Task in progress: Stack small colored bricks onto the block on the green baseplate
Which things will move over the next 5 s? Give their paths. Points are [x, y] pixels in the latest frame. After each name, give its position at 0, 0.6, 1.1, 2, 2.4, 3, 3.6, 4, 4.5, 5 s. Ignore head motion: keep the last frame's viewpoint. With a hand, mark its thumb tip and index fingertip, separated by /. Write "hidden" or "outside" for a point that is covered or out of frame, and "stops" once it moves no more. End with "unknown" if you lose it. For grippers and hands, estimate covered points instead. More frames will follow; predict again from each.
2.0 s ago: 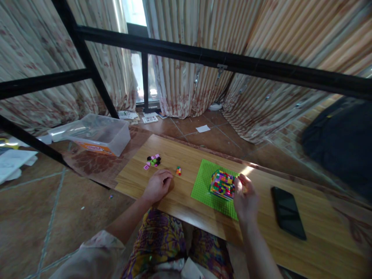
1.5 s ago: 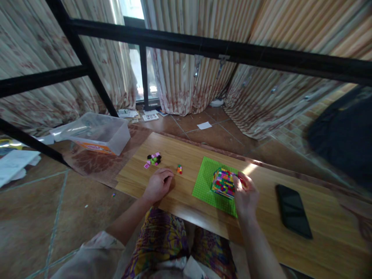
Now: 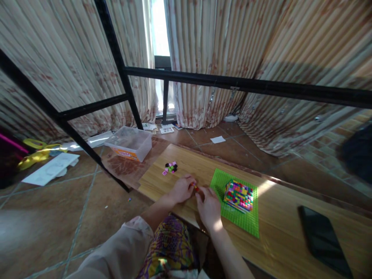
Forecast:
small yellow brick: hidden hidden [198, 189] [198, 189] [198, 189] [198, 189] [206, 193] [214, 196] [256, 198] [249, 192]
right hand: [200, 193]/[197, 189] [199, 190]/[195, 192] [219, 195]/[214, 193] [251, 190]/[243, 184] [250, 189]/[242, 183] [254, 189]/[247, 184] [199, 192]/[195, 190] [216, 199]/[213, 197] [258, 200]/[256, 200] [250, 193]/[249, 193]

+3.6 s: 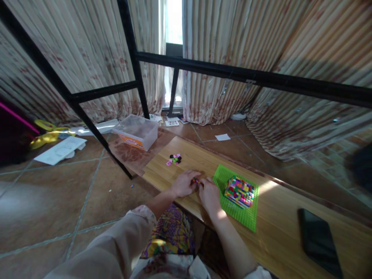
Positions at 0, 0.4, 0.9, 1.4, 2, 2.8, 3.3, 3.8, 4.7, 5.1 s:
small yellow brick: [209, 186] [216, 189] [258, 195] [251, 189] hidden hidden hidden hidden hidden hidden
small white brick: hidden [197, 181] [197, 181] [197, 181] [197, 181] [197, 181] [212, 187] [231, 196] [250, 192] hidden
right hand: [201, 184]/[197, 182] [218, 191]/[215, 190] [260, 197]/[257, 197] [252, 190]/[251, 190] [251, 189]/[252, 188] [222, 196]/[219, 194] [199, 183]/[195, 181] [231, 199]/[229, 197] [251, 192]/[251, 190] [251, 191]/[251, 190]

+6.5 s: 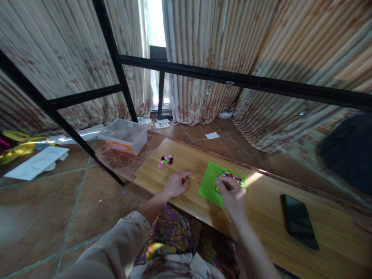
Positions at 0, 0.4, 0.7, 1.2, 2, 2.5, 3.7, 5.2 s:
left hand: [184, 183]/[193, 176] [183, 183]/[190, 168] [185, 183]/[191, 173] [187, 181]/[190, 178] [187, 180]/[191, 178] [187, 180]/[191, 178] [183, 183]/[187, 182] [184, 181]/[185, 182]
right hand: [218, 181]/[217, 181] [190, 180]/[185, 179] [194, 181]/[189, 180] [248, 182]/[246, 182] [241, 180]/[239, 180] [241, 180]/[239, 180] [191, 182]/[188, 178] [242, 181]/[239, 183]

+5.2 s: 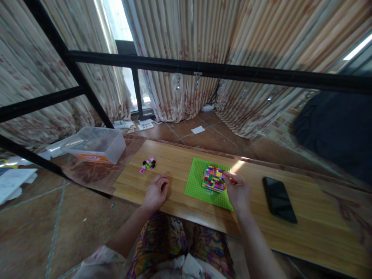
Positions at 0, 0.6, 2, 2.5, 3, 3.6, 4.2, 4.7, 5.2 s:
small orange brick: hidden hidden [181, 188] [203, 195] [212, 194] [219, 191] [221, 178] hidden hidden
small pink brick: [152, 160] [152, 160] [152, 160] [152, 160] [152, 160] [152, 160] [152, 160] [152, 160] [169, 175]
left hand: [168, 184]/[170, 184] [168, 184]/[170, 185] [182, 188]/[182, 189] [204, 196]/[203, 200] [216, 196]/[216, 200] [223, 190]/[224, 197] [173, 187]/[172, 187] [143, 177]/[146, 174] [151, 170]/[153, 169]
right hand: [224, 174]/[223, 176] [225, 174]/[225, 172] [211, 187]/[210, 183] [206, 201]/[202, 196] [215, 198]/[211, 194] [224, 194]/[222, 191] [223, 176]/[223, 178] [225, 184]/[221, 182] [224, 183]/[223, 180]

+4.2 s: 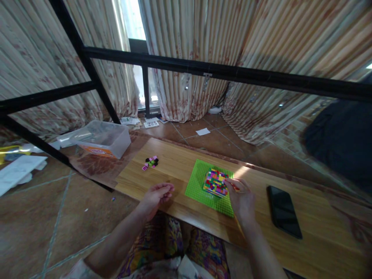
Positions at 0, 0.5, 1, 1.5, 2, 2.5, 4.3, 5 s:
small pink brick: [155, 157] [155, 157] [171, 174] [195, 201] [217, 203] [224, 188] hidden hidden
left hand: [173, 187]/[173, 187] [145, 174]/[149, 171] [153, 168]/[155, 167] [196, 202]/[197, 204] [221, 202]/[222, 208] [184, 188]/[182, 187] unknown
right hand: [226, 181]/[225, 183] [227, 189]/[223, 187] [226, 188]/[225, 185] [204, 207]/[199, 200] [220, 205]/[216, 204] [227, 189]/[224, 189] [231, 178]/[226, 181] [231, 185]/[227, 180]

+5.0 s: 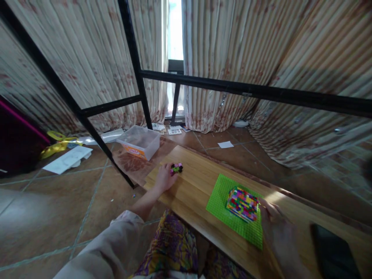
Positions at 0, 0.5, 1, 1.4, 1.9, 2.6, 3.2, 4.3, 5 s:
bunch of pink, black and green bricks: [177, 168] [181, 171] [182, 176] stops
square pink brick: hidden hidden [187, 175] [191, 175] [218, 182] [261, 190] [253, 192] [255, 193] hidden
left hand: [177, 174]/[175, 164] [184, 175]/[186, 162] [182, 182]/[184, 161] [181, 181]/[187, 164] [181, 179]/[188, 167] [182, 178]/[188, 169] stops
right hand: [263, 209]/[257, 202] [208, 189]/[203, 186] [187, 176]/[186, 174] [190, 175]/[188, 175] [221, 185]/[220, 180] [263, 191]/[259, 191] [253, 190]/[253, 196] [254, 192]/[252, 197] [256, 194]/[252, 196]

